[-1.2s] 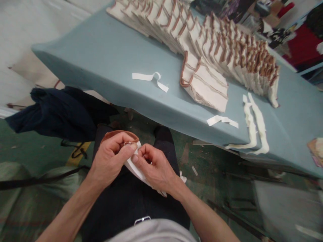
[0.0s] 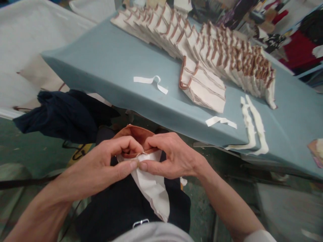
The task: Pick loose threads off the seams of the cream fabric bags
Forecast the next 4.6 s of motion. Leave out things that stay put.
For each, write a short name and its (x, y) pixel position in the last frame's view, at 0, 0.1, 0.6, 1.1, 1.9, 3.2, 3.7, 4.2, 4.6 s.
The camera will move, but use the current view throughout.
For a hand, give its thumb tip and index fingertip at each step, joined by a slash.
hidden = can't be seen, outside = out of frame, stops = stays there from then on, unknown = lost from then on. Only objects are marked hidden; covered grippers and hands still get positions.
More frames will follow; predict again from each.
cream fabric bag with brown lining: (146, 175) (146, 174) (148, 173) (151, 174) (154, 152) (141, 136) hidden hidden hidden
white fabric strip: (149, 161) (149, 161) (152, 164) (155, 176) (168, 185) hidden hidden hidden hidden
left hand: (141, 159)/(140, 163) (139, 159)/(139, 164) (147, 146)/(135, 167) (144, 160)/(135, 174) (150, 166)/(146, 179) (171, 151)/(151, 162) unknown
right hand: (137, 166)/(152, 160) (139, 165)/(155, 161) (144, 166)/(157, 164) (146, 170)/(159, 168) (150, 160)/(162, 171) (180, 128)/(171, 137) (161, 142)/(158, 152) (188, 110)/(190, 115) (193, 80)/(185, 76)

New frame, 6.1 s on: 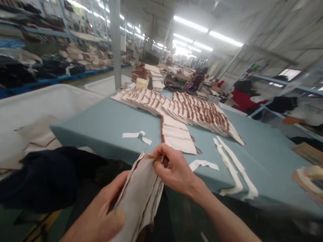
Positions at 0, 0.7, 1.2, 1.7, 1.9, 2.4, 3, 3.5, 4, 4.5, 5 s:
cream fabric bag with brown lining: (140, 198) (142, 189) (146, 194) (136, 195) (130, 203) (127, 212) (126, 209) (126, 206) (126, 229) (123, 237) (124, 234)
left hand: (136, 199)/(139, 176) (152, 210)/(143, 183) (128, 194)/(132, 184) (133, 202)/(139, 198) (138, 205)/(139, 215) (133, 217)/(137, 224) (137, 207)/(136, 221) (131, 203)/(132, 218) (121, 216)/(120, 232) (118, 220)/(120, 236) (116, 214)/(109, 237)
right hand: (157, 165)/(153, 162) (138, 219)/(137, 206) (157, 200)/(151, 206) (153, 200)/(148, 204) (146, 210)/(141, 209) (132, 210)/(136, 215) (137, 205)/(137, 213) (134, 209)/(133, 213) (123, 214)/(120, 214) (125, 213)/(123, 219) (126, 208)/(127, 214)

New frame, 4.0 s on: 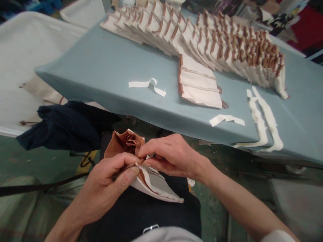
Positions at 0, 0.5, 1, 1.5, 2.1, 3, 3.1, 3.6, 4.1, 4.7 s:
cream fabric bag with brown lining: (145, 175) (144, 179) (144, 177) (146, 175) (138, 157) (137, 154) (137, 150) (137, 139) (136, 139) (142, 154)
curled white fabric strip: (148, 84) (148, 84) (148, 84) (148, 84) (148, 84) (148, 84) (148, 84) (148, 84) (147, 81) (144, 126)
left hand: (138, 165)/(140, 177) (135, 167)/(140, 179) (132, 163)/(130, 179) (131, 158)/(124, 169) (135, 156)/(136, 162) (135, 139)/(143, 155) (142, 143)/(141, 156) (136, 137)/(137, 145) (133, 128)/(133, 134) (136, 138)/(135, 127)
right hand: (140, 165)/(137, 163) (142, 162)/(141, 166) (142, 157)/(144, 162) (136, 151)/(139, 153) (137, 159)/(144, 165) (141, 150)/(151, 157) (139, 149)/(150, 156) (157, 87)/(161, 86) (142, 77)/(152, 84) (135, 109)/(144, 119)

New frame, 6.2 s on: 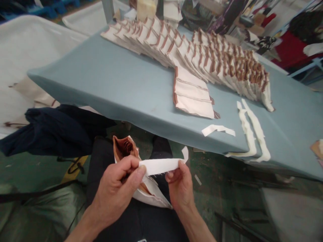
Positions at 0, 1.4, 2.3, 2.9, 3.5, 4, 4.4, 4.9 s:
cream fabric bag with brown lining: (141, 183) (135, 184) (132, 182) (124, 183) (125, 168) (121, 169) stops
curled white fabric strip: (163, 165) (141, 167) (133, 181) (140, 170) (135, 171) (137, 166) (135, 165) (132, 164)
left hand: (144, 167)/(141, 181) (138, 163)/(131, 172) (131, 191)/(123, 190) (118, 198)/(115, 213) (124, 172)/(132, 181) (126, 170)/(135, 179) (127, 170)/(136, 176) (128, 165)/(132, 174)
right hand: (178, 158)/(174, 166) (134, 172)/(131, 166) (134, 171)/(137, 181) (143, 165)/(144, 175) (133, 170)/(138, 174) (134, 164)/(139, 169) (133, 161)/(139, 166) (131, 162)/(135, 167)

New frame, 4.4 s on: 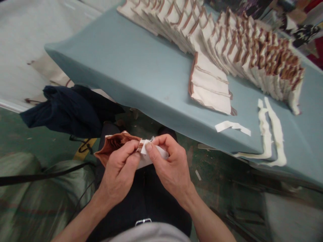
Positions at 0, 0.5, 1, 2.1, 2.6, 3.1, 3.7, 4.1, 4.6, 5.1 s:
cream fabric bag with brown lining: (134, 151) (134, 149) (131, 150) (136, 149) (145, 167) (149, 169) (148, 172) (147, 169) (149, 171) (151, 175)
curled white fabric strip: (147, 148) (144, 147) (144, 162) (156, 166) (157, 185) (150, 179) (143, 185) (141, 182) (141, 181) (147, 196)
left hand: (140, 151)/(147, 159) (141, 147)/(143, 156) (134, 152)/(136, 163) (139, 158)/(146, 165) (142, 163)/(142, 181) (143, 157)/(142, 176) (136, 155)/(143, 161) (130, 156)/(141, 162) (135, 159)/(146, 162) (138, 157)/(129, 181)
right hand: (146, 143)/(150, 150) (144, 144)/(147, 149) (137, 148)/(143, 151) (146, 158)/(154, 152) (147, 155)/(156, 164) (169, 157)/(158, 141) (135, 170)/(158, 161) (137, 166)/(156, 162) (143, 150)/(152, 162) (152, 175)/(157, 182)

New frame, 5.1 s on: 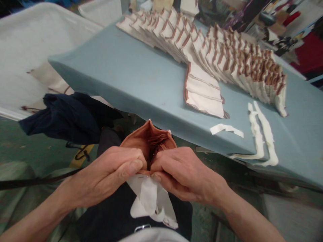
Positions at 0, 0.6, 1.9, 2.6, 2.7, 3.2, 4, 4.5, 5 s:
cream fabric bag with brown lining: (150, 176) (152, 178) (151, 171) (180, 166) (172, 174) (147, 171) (134, 178) (138, 175) (156, 176)
left hand: (138, 159)/(130, 183) (148, 173)/(136, 183) unknown
right hand: (151, 176)/(156, 183) (154, 174)/(155, 181) (174, 156)/(172, 156) (192, 128)/(202, 138) (181, 129)/(190, 138) (153, 149)/(165, 146) (146, 153)/(153, 153) (154, 145)/(159, 152) (161, 160)/(171, 161)

